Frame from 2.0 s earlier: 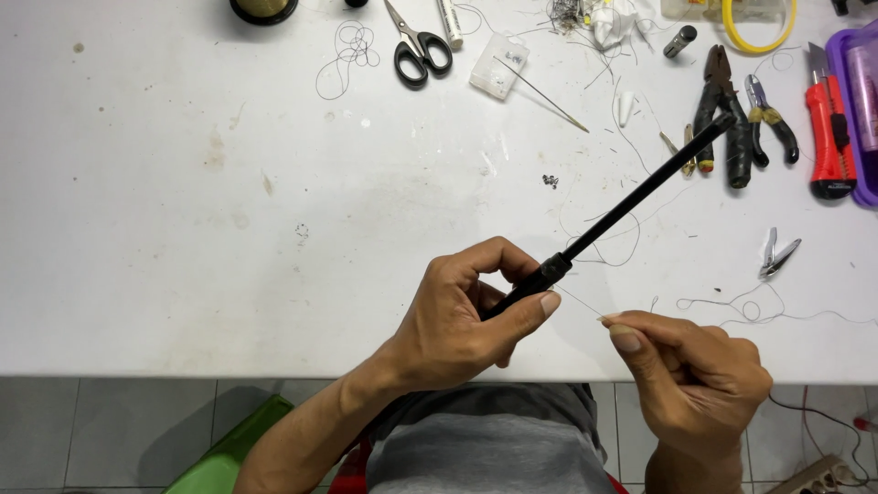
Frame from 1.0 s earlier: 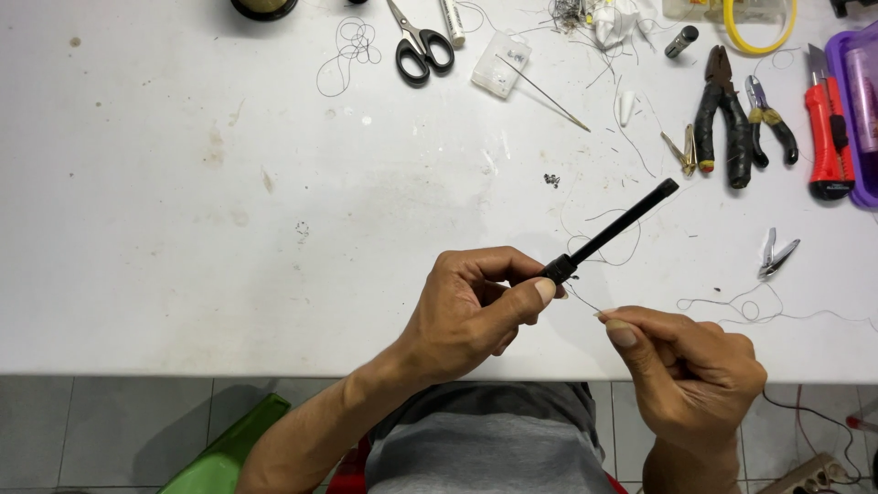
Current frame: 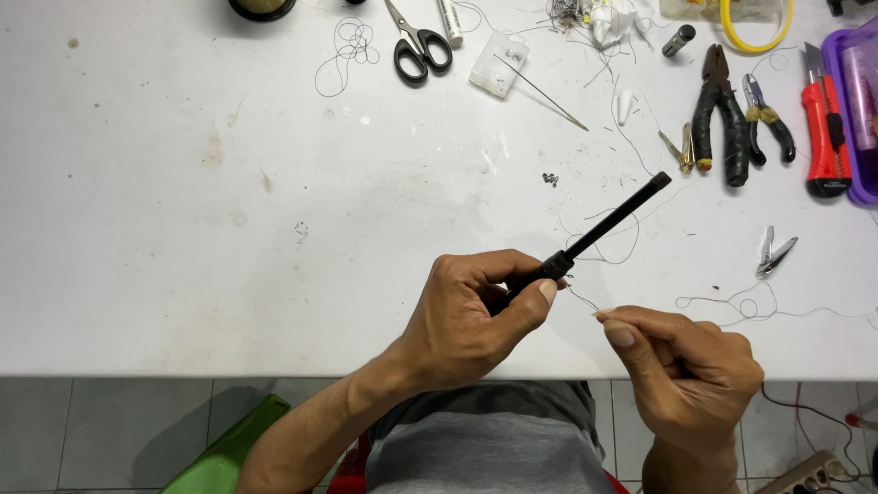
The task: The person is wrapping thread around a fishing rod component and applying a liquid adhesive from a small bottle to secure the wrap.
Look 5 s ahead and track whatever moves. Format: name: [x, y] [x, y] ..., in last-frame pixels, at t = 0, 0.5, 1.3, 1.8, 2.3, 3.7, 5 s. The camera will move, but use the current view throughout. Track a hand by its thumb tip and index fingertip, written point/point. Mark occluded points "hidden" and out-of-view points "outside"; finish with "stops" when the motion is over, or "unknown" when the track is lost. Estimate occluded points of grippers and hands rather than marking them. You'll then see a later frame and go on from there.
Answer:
black fishing rod section: [556, 265] [557, 269] [553, 262] [556, 263] [557, 268] [575, 268] [542, 247]
thin black wrapping thread: [589, 303] [589, 302] [582, 299] [583, 299] [585, 305] [596, 292] [701, 273]
silver nail clipper: [771, 255] [771, 255] [771, 255] [771, 255] [771, 255] [771, 255] [778, 160]
left hand: [552, 286]/[561, 296] [560, 299]/[547, 293] [560, 285]/[554, 258] [556, 291]/[543, 264] [560, 298]/[542, 280] [583, 285]/[563, 307] [553, 265]/[543, 275]
right hand: [615, 323]/[613, 313] [616, 321]/[615, 310] [606, 325]/[607, 309] [609, 322]/[609, 307] [611, 323]/[611, 313] [608, 308]/[604, 305] [761, 152]/[777, 166]

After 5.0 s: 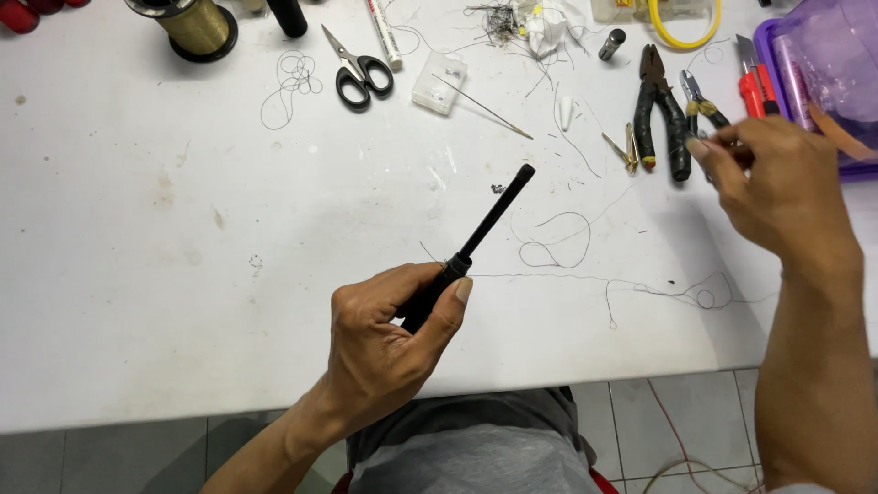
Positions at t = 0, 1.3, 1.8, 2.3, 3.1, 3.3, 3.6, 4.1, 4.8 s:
black fishing rod section: [456, 266] [467, 243] [471, 243] [474, 242] [471, 243] [473, 241] [473, 241] [464, 247] [468, 258]
thin black wrapping thread: [604, 280] [548, 276] [666, 319] [659, 319] [665, 329] [667, 329] [669, 324] [549, 294] [504, 282]
silver nail clipper: [708, 154] [585, 90] stops
gold nail clipper: [626, 151] [598, 231] [513, 278] [498, 276] [500, 274] [499, 275] [488, 276] [660, 166] [635, 225]
left hand: [463, 284]/[461, 294] [470, 260]/[458, 268] [473, 257]/[457, 265] [471, 252]/[457, 265] [470, 249]/[455, 270] [469, 250]/[455, 262] [473, 252]/[454, 250] [474, 268]/[419, 198] [474, 280]/[374, 166]
right hand: [692, 147]/[710, 158] [605, 266]/[609, 237] [503, 306]/[554, 266] [491, 304]/[539, 273] [503, 299]/[546, 267] [502, 300]/[543, 269] [496, 299]/[535, 276] [638, 173]/[672, 144] [528, 287]/[495, 215]

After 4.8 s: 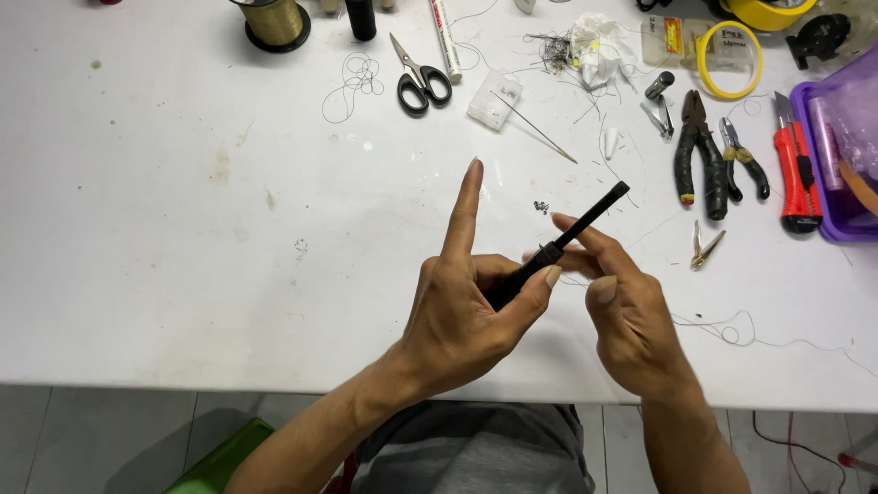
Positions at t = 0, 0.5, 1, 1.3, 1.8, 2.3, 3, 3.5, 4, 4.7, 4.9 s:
black fishing rod section: [547, 255] [545, 259] [542, 259] [541, 261] [547, 271] [558, 283] [560, 285] [561, 287] [560, 284] [561, 286] [564, 292]
thin black wrapping thread: [576, 283] [577, 285] [582, 298] [583, 304] [585, 319] [587, 322] [590, 323] [589, 327] stops
left hand: [551, 276]/[466, 160] [558, 296]/[473, 164] [544, 297]/[518, 251] [543, 293]/[505, 290] [546, 306]/[523, 308] [540, 305]/[551, 319] [549, 316]/[558, 290] [549, 311]/[568, 301] [554, 305]/[566, 310] stops
right hand: [605, 289]/[561, 222] [602, 302]/[594, 308] [611, 309]/[601, 315] [620, 324]/[613, 326] [624, 345]/[618, 343] [623, 343]/[618, 340] [626, 342]/[621, 340] [623, 348]/[617, 341] [618, 351]/[615, 346] [619, 351]/[616, 345] [622, 346]/[619, 341]

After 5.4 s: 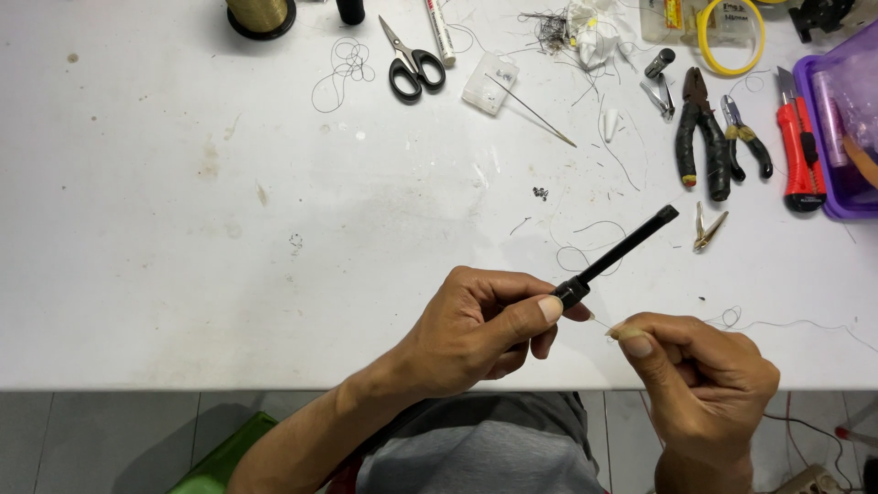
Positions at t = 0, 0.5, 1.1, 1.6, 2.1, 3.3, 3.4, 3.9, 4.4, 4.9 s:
left hand: [557, 305]/[588, 318] [569, 332]/[551, 319] [565, 328]/[579, 320] [560, 315]/[576, 325] [551, 303]/[551, 304] [564, 320]/[568, 321] [564, 319]/[569, 323] [571, 311]/[567, 325] [571, 311]/[568, 329] [570, 316]/[578, 336]
right hand: [628, 331]/[625, 326] [630, 333]/[626, 328] [630, 340]/[625, 335] [629, 340]/[623, 336] [629, 358]/[631, 357] [632, 351]/[631, 347] [634, 348]/[631, 343] [634, 352]/[634, 350] [632, 350]/[631, 346] [634, 343]/[636, 340]

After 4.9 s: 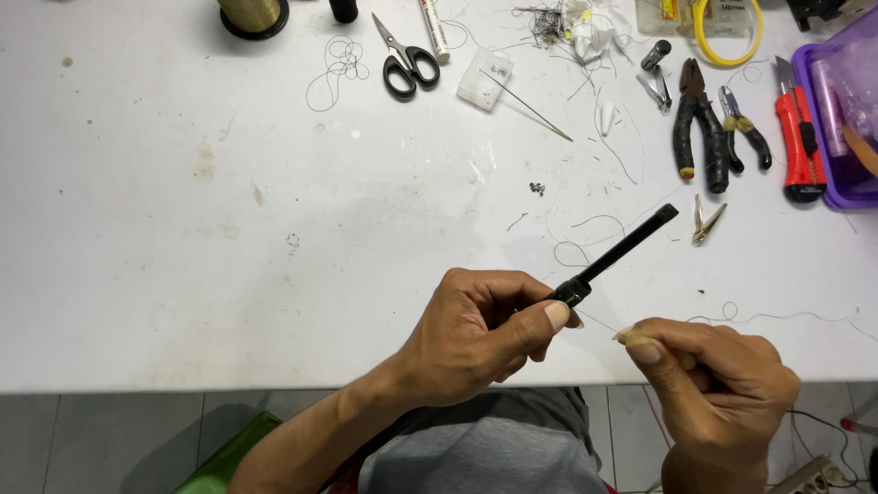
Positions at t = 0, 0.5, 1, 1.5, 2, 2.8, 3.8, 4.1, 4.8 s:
left hand: [563, 310]/[572, 330] [575, 336]/[575, 327] [559, 322]/[566, 333] [556, 323]/[558, 331] [570, 331]/[562, 330] [567, 329]/[571, 331] [575, 349]/[552, 326] [572, 346]/[550, 332] [562, 322]/[582, 333]

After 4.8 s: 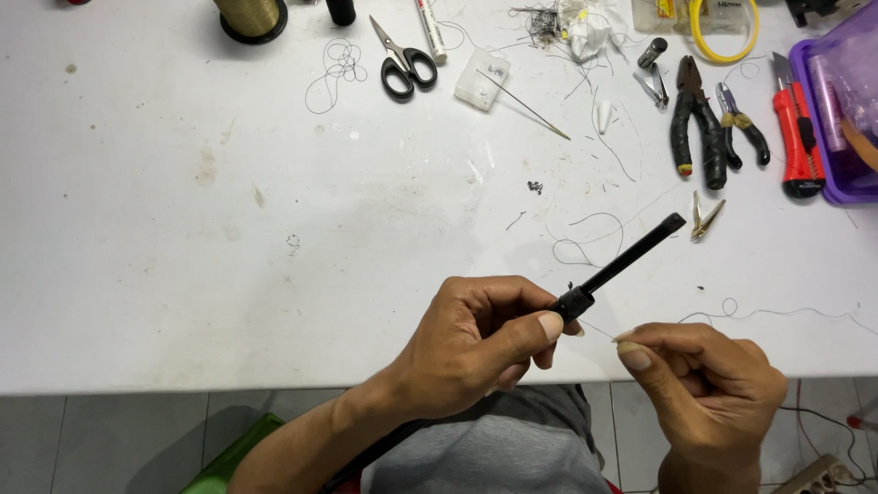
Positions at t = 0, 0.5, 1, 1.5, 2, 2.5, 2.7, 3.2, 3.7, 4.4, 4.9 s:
left hand: [557, 320]/[578, 330] [561, 315]/[572, 337] [561, 316]/[571, 338] [565, 320]/[572, 343] [575, 334]/[549, 317] [576, 335]/[550, 328] [573, 333]/[559, 327] [552, 307]/[567, 324] [571, 339]/[544, 314] [565, 328]/[576, 332] [576, 346]/[554, 334]

